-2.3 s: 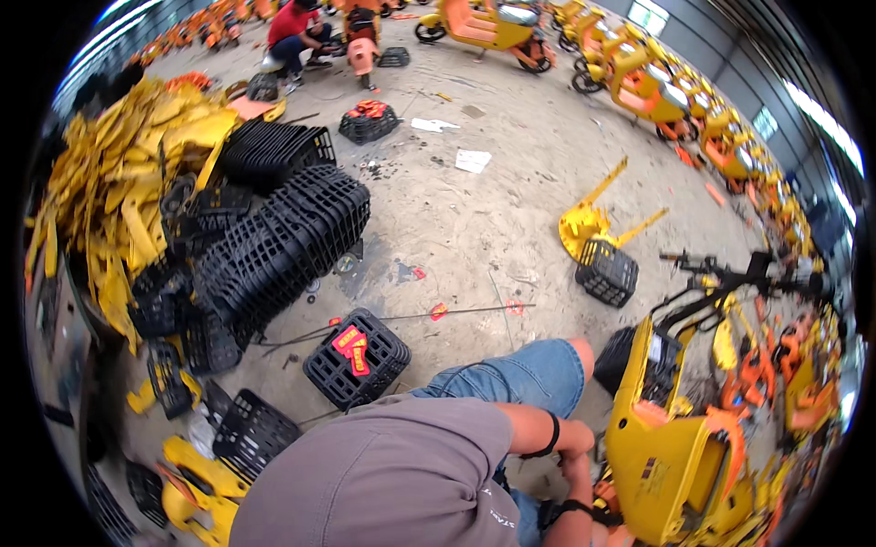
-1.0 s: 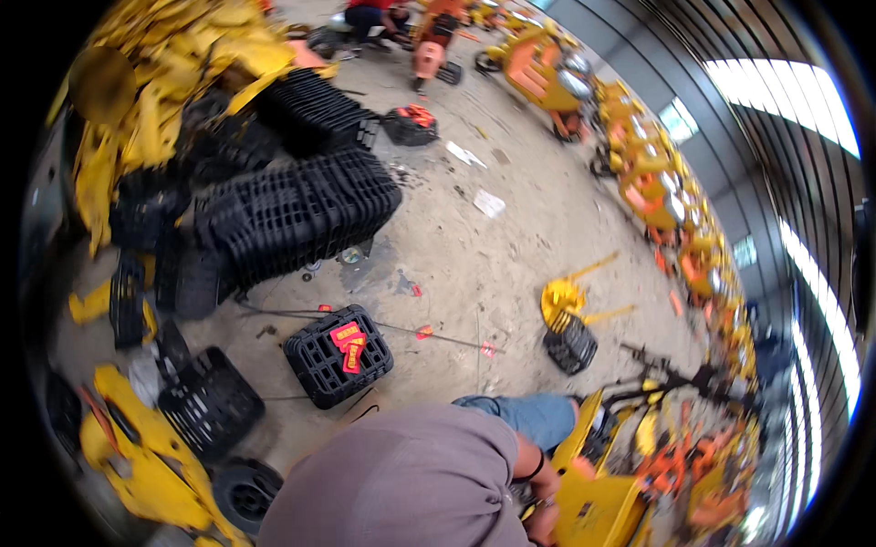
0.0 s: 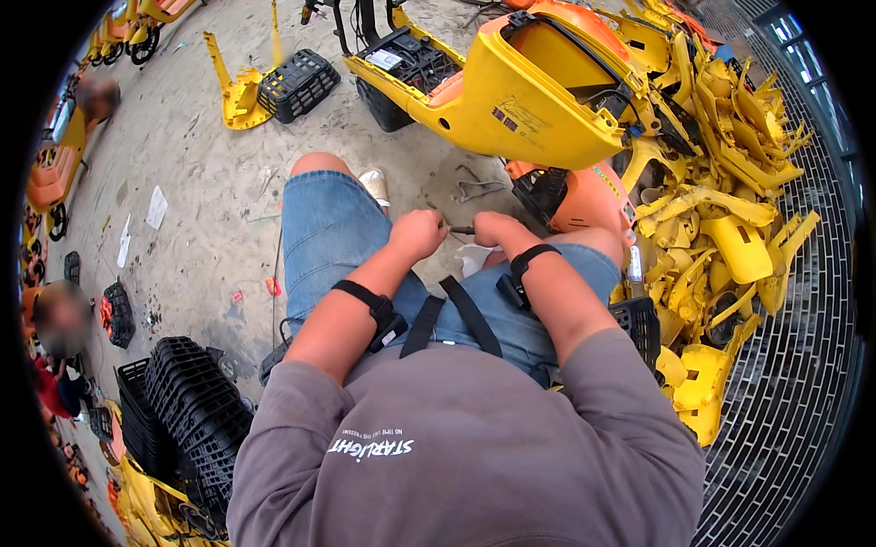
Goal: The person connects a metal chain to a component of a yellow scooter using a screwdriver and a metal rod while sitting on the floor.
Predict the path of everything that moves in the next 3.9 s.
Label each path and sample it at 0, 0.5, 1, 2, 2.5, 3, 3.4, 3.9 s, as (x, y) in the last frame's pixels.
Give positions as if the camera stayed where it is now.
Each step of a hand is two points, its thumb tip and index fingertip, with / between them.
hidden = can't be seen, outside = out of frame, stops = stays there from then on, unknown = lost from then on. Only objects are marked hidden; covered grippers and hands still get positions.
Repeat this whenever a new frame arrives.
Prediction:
silver metal chain: hidden (440, 220) hidden hidden (442, 260) (439, 266) (442, 265) (450, 271)
left hand: (449, 229)/(435, 230) (449, 221)/(436, 223) (457, 236)/(450, 235) (454, 261)/(450, 258) (449, 264)/(438, 265) (448, 268)/(437, 268) (448, 268)/(439, 267) (456, 274)/(444, 273)
right hand: (479, 238)/(482, 233) (532, 202)/(541, 201) (508, 174)/(517, 172) (536, 186)/(544, 181) (541, 199)/(544, 199) (533, 184)/(541, 182) (540, 198)/(541, 197) (536, 198)/(536, 201)

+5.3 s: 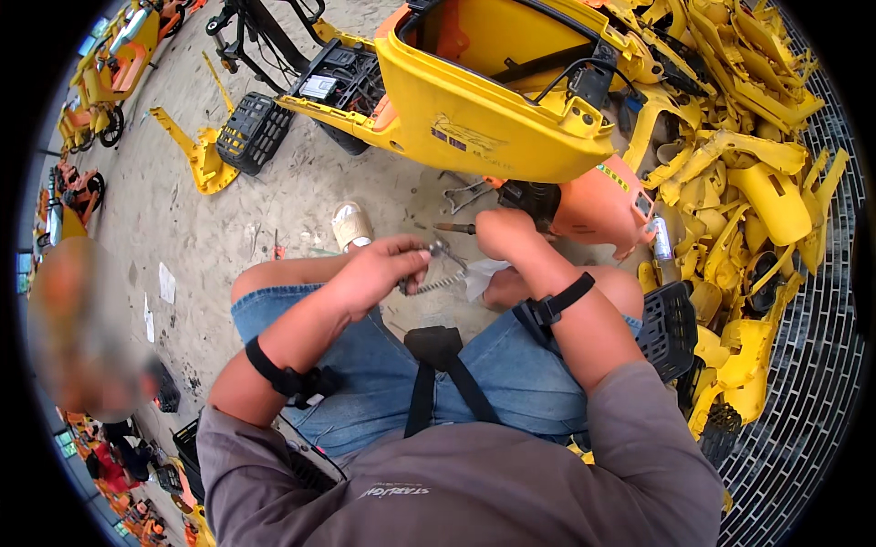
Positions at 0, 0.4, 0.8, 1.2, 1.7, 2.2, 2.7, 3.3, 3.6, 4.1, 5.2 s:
silver metal chain: (438, 273) (399, 198) (376, 188) (378, 207) (382, 175) (364, 213) (419, 208) (447, 206) (464, 206) (455, 209) hidden
rusty metal rod: (463, 228) (452, 192) (447, 194) (431, 211) (455, 195) (412, 215) (435, 206) (453, 192) (463, 184) (472, 201) (467, 187)
left hand: (429, 253)/(437, 254) (397, 190)/(404, 178) (367, 162)/(382, 159) (354, 161)/(385, 170) (345, 147)/(377, 158) (358, 178)/(375, 180) (433, 207)/(424, 214) (463, 214)/(467, 201) (461, 208)/(448, 217) (448, 197)/(453, 213) (455, 203)/(452, 203)
right hand: (492, 239)/(495, 240) (464, 209)/(471, 201) (450, 226)/(462, 224) (417, 232)/(423, 240) (427, 206)/(435, 221) (401, 233)/(407, 240) (448, 224)/(455, 230) (476, 216)/(477, 211) (471, 199)/(476, 201) (457, 213)/(466, 196) (467, 199)/(472, 190)

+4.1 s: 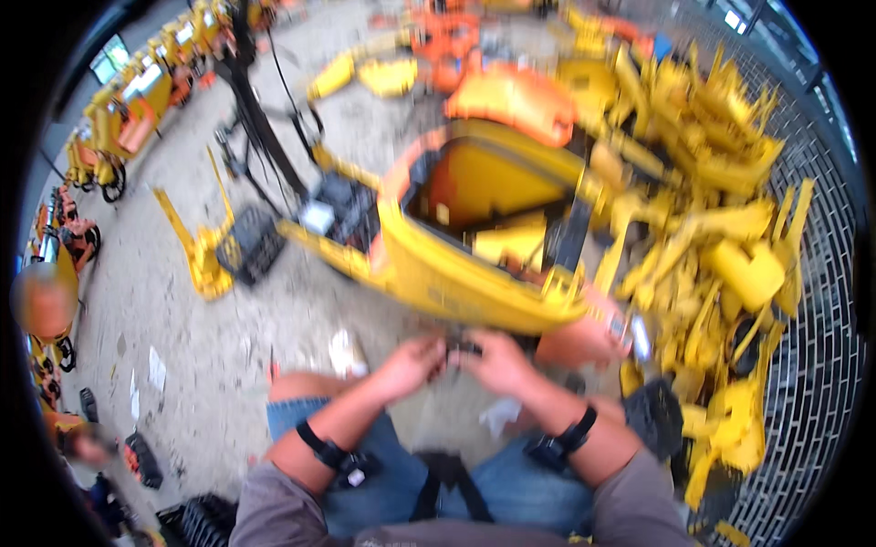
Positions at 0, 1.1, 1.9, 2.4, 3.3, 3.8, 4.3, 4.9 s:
silver metal chain: (450, 356) hidden (459, 350) (445, 358) (431, 379) (430, 362) (415, 206) (429, 214)
rusty metal rod: (465, 349) (459, 332) (463, 320) (470, 322) (431, 383) (456, 342) (424, 134) (452, 146)
left hand: (444, 346)/(448, 359) (449, 349)/(446, 347) (439, 331)/(437, 333) (456, 330)/(454, 331) (434, 360)/(429, 367) (424, 348)/(429, 335) (381, 167)/(383, 155) (412, 160)/(413, 154)
right hand: (452, 361)/(459, 343) (459, 343)/(464, 334) (448, 329)/(448, 328) (458, 344)/(460, 340) (453, 385)/(458, 374) (451, 357)/(462, 344) (431, 173)/(438, 171) (445, 172)/(456, 170)

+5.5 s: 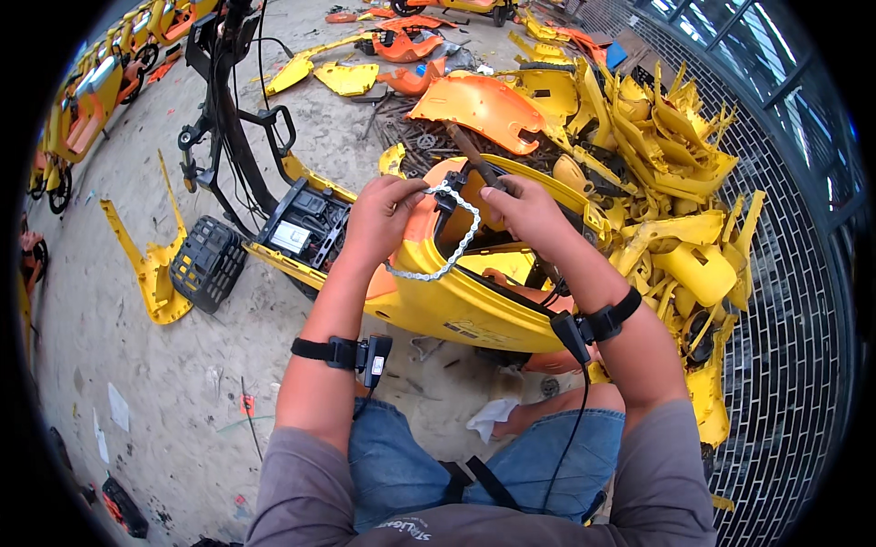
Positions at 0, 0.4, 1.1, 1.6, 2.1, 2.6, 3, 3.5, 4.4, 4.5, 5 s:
silver metal chain: (452, 239) (453, 237) (440, 203) (470, 173) (457, 193) (447, 197) stops
rusty metal rod: (486, 171) (488, 160) (475, 207) (514, 120) (492, 166) (478, 180) (473, 183) (504, 173) (474, 207) (478, 202) (490, 201)
left hand: (417, 196)/(420, 185) (418, 190)/(421, 179) (440, 185)/(438, 176) (442, 190)/(439, 165) (426, 184)/(434, 173) (415, 198)/(423, 186) (412, 198)/(424, 187) (406, 204)/(425, 189) (418, 207)/(429, 192) stops
right hand: (481, 192)/(486, 198) (483, 177)/(489, 166) (449, 231)/(456, 227) (482, 165)/(488, 147) (474, 193)/(481, 178) (460, 201)/(465, 197) (463, 206)/(462, 201) (494, 189)/(509, 192) (480, 220)/(492, 212) (480, 214)/(492, 209) (473, 211)/(488, 213)

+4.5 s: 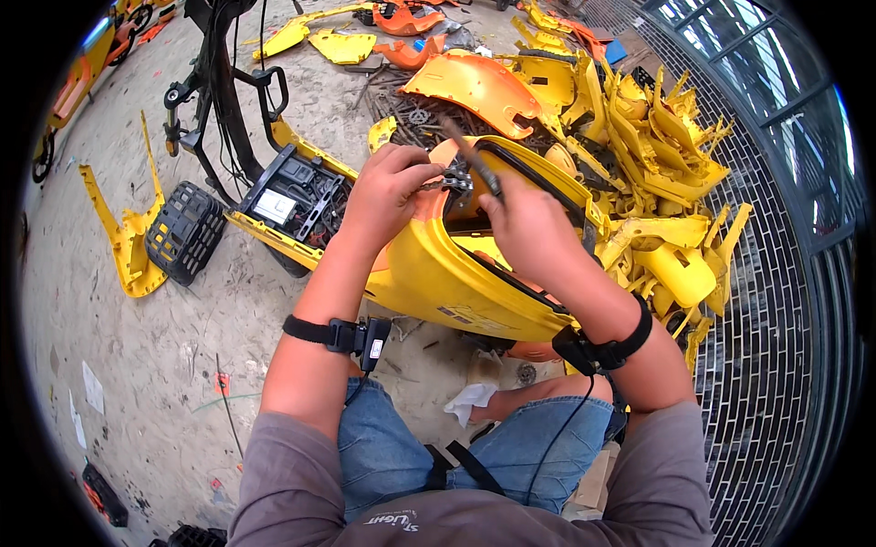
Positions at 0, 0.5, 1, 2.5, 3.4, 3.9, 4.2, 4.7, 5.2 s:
silver metal chain: (456, 181) (457, 181) (455, 185) (456, 196) (451, 195) (457, 183) (456, 184) (447, 183) (435, 180)
rusty metal rod: (490, 185) (503, 185) (497, 214) (506, 215) (494, 219) (490, 160) (473, 175) (512, 192) (501, 233)
left hand: (422, 185)/(437, 170) (422, 189)/(436, 174) (420, 194)/(436, 180) (431, 200)/(445, 187) (425, 191)/(447, 178) (438, 181)/(440, 163) (447, 184)/(441, 176) stops
right hand: (491, 198)/(503, 193) (485, 194)/(499, 198) (481, 205)/(498, 209) (496, 216)/(503, 188) (459, 209)/(469, 199) (472, 191)/(489, 173) (471, 200)/(483, 179) (500, 198)/(504, 188) (488, 229)/(491, 187)

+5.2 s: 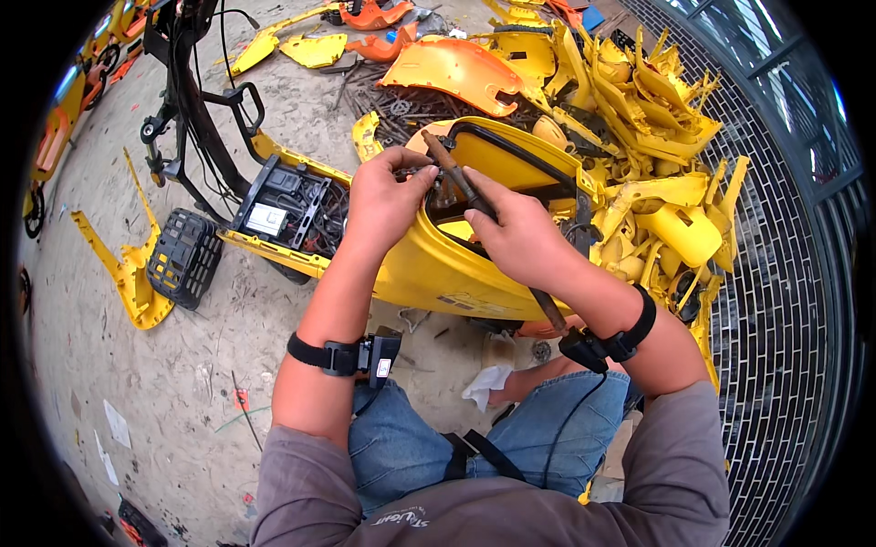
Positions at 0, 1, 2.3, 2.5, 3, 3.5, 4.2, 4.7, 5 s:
silver metal chain: (416, 171) (427, 169) (430, 184) (457, 227) (531, 361) (517, 377) stops
rusty metal rod: (489, 216) (490, 229) (548, 243) (550, 287) (551, 335) (555, 349) (544, 361) (543, 367) (542, 370)
left hand: (435, 172)/(428, 169) (434, 170)/(428, 168) (426, 184)/(422, 174) (448, 237)/(445, 221) (538, 379)/(530, 366) (510, 391)/(504, 369) (510, 387)/(516, 372) stops
right hand: (474, 214)/(473, 170) (477, 214)/(483, 175) (525, 245)/(516, 238) (524, 292)/(513, 288) (543, 359)/(514, 315) (537, 379)/(527, 365) (532, 385)/(534, 366) (530, 388)/(535, 370) (529, 389)/(539, 372)

